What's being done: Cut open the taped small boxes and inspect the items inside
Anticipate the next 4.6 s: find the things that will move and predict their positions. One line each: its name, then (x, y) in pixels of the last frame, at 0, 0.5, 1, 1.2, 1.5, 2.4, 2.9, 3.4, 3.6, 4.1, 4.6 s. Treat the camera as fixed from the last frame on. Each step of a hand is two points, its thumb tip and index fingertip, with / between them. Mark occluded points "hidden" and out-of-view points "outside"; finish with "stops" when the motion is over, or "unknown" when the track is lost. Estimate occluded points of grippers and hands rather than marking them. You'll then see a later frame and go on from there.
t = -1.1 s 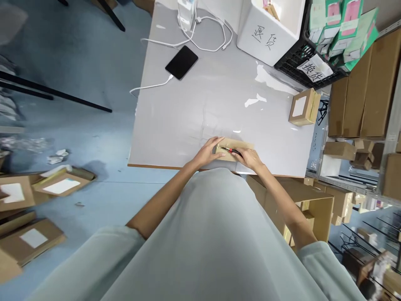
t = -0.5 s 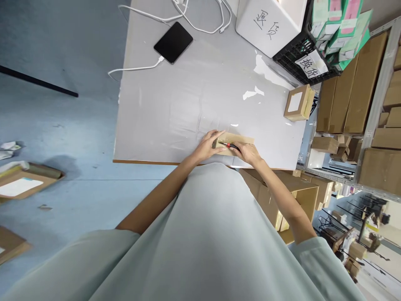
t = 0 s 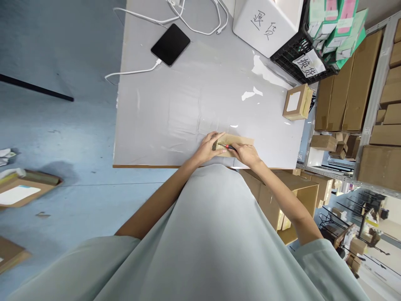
small taped cardboard box with handwriting: (234, 145) (233, 146) (234, 146) (232, 146) (230, 146) (230, 146) (221, 145) (240, 146) (241, 153) (245, 151) (246, 150)
red and black utility knife: (229, 147) (242, 149) (255, 150) (255, 150) (254, 150) (251, 149) (256, 149) (261, 151) (260, 152) (247, 160) (241, 158)
left hand: (225, 151)/(224, 133) (224, 150)/(222, 134) (225, 142)/(220, 132) (225, 140)/(218, 132) (225, 140)/(214, 132) (227, 140)/(215, 131) (209, 136)/(200, 128) (223, 140)/(220, 134) (225, 143)/(224, 139) (235, 144)/(235, 142) (235, 143)/(235, 140)
right hand: (229, 149)/(232, 147) (249, 150)/(244, 149) (260, 151)/(253, 150) (262, 152)/(255, 151) (260, 150)/(254, 151) (253, 151)/(250, 150) (255, 148)/(248, 147) (260, 152)/(253, 150) (260, 153)/(255, 149) (246, 163)/(244, 154) (240, 162)/(239, 152)

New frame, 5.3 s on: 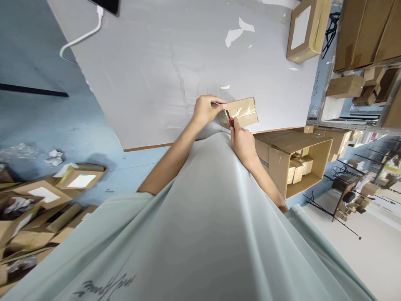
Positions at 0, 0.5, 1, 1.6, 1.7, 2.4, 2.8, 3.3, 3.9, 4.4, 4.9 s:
red and black utility knife: (231, 121) (230, 121) (230, 125) (233, 132) (244, 130) (256, 115) (257, 111) (257, 107) (258, 112) (259, 121) (267, 122)
left hand: (224, 106)/(226, 103) (224, 106)/(226, 103) (224, 107)/(226, 106) (221, 104)/(224, 104) (222, 105)/(225, 103) (246, 127)/(249, 109) (249, 123)/(251, 106) (252, 120)/(252, 105) (254, 123)/(254, 107) (249, 123)/(252, 109) (249, 125)/(245, 103)
right hand: (228, 127)/(233, 117) (229, 127)/(233, 116) (232, 130)/(232, 123) (237, 137)/(235, 131) (246, 135)/(244, 126) (258, 119)/(256, 110) (255, 117)/(258, 106) (258, 115)/(259, 106) (261, 119)/(260, 113) (262, 126)/(259, 120) (267, 123)/(263, 120)

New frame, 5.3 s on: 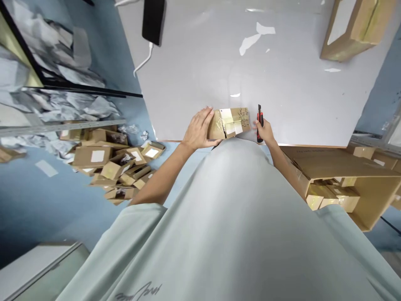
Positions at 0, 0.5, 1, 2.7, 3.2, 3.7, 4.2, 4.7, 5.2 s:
small taped cardboard box with handwriting: (229, 122) (229, 121) (231, 121) (233, 121) (230, 121) (226, 120) (245, 119) (240, 122) (241, 122)
red and black utility knife: (260, 120) (248, 124) (234, 127) (258, 123) (276, 113) (256, 120) (255, 124) (254, 128) (233, 130)
left hand: (224, 143)/(218, 111) (220, 139)/(207, 110) (222, 138)/(218, 107) (223, 134)/(219, 108) (220, 134)/(213, 110) (215, 130)/(202, 109) (230, 120)/(231, 107) (229, 114)/(230, 110) (231, 115)/(231, 111)

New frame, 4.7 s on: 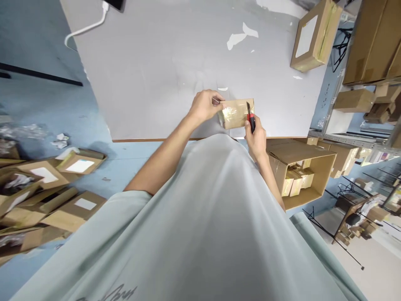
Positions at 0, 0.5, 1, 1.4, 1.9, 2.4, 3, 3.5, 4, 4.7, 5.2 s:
red and black utility knife: (251, 119) (231, 122) (228, 119) (227, 119) (227, 127) (231, 125) (228, 125) (228, 126) (229, 127) (263, 117) (258, 118)
left hand: (225, 106)/(225, 102) (228, 107)/(227, 103) (226, 105)/(227, 102) (224, 104)/(227, 103) (223, 104)/(226, 104) (222, 105)/(225, 104) (224, 107)/(227, 106) (224, 110)/(229, 110) (224, 109)/(229, 109) (222, 128)/(226, 123) (231, 137)/(224, 129)
right hand: (247, 120)/(248, 113) (229, 126)/(231, 113) (228, 124)/(232, 113) (228, 126)/(230, 117) (228, 134)/(229, 129) (230, 130)/(234, 121) (229, 135)/(233, 120) (230, 132)/(231, 128) (232, 136)/(231, 134) (255, 118)/(258, 120) (252, 119)/(252, 122)

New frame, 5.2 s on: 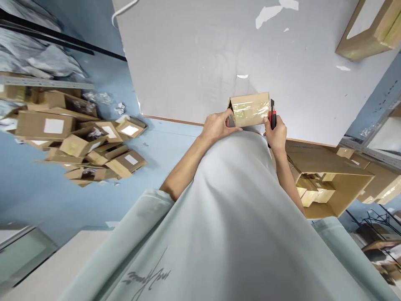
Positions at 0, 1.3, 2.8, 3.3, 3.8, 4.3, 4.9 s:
red and black utility knife: (273, 116) (271, 117) (233, 125) (271, 126) (270, 114) (268, 113) (269, 111)
left hand: (240, 131)/(233, 121) (239, 125)/(230, 123) (230, 118)/(230, 119) (257, 123)/(257, 110) (258, 129)/(264, 109) (259, 125)/(262, 110) (260, 126)/(266, 110)
right hand: (265, 116)/(266, 119) (264, 119)/(263, 120) (236, 134)/(236, 133) (268, 130)/(269, 122) (269, 119)/(269, 110) (265, 120)/(271, 110) (267, 118)/(268, 115)

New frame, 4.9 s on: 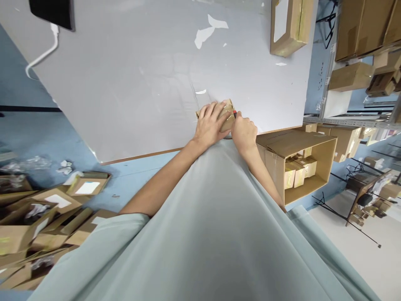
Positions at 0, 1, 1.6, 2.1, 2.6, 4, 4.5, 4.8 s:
small taped cardboard box with handwriting: (220, 116) (223, 116) (223, 118) (223, 115) (223, 117) (227, 111) (200, 117) (200, 118)
red and black utility knife: (236, 114) (239, 118) (240, 126) (241, 120) (259, 113) stops
left hand: (234, 129)/(233, 113) (233, 130)/(235, 115) (232, 131)/(235, 116) (232, 131)/(232, 114) (233, 133)/(228, 115) (209, 126)/(210, 127) (192, 136)/(197, 136) (198, 134)/(197, 132)
right hand: (237, 121)/(237, 117) (240, 124)/(240, 122) (242, 130)/(241, 127) (244, 128)/(241, 126) (257, 116)/(256, 113) (247, 111)/(242, 111) (222, 118)/(223, 101) (223, 100)/(222, 94)

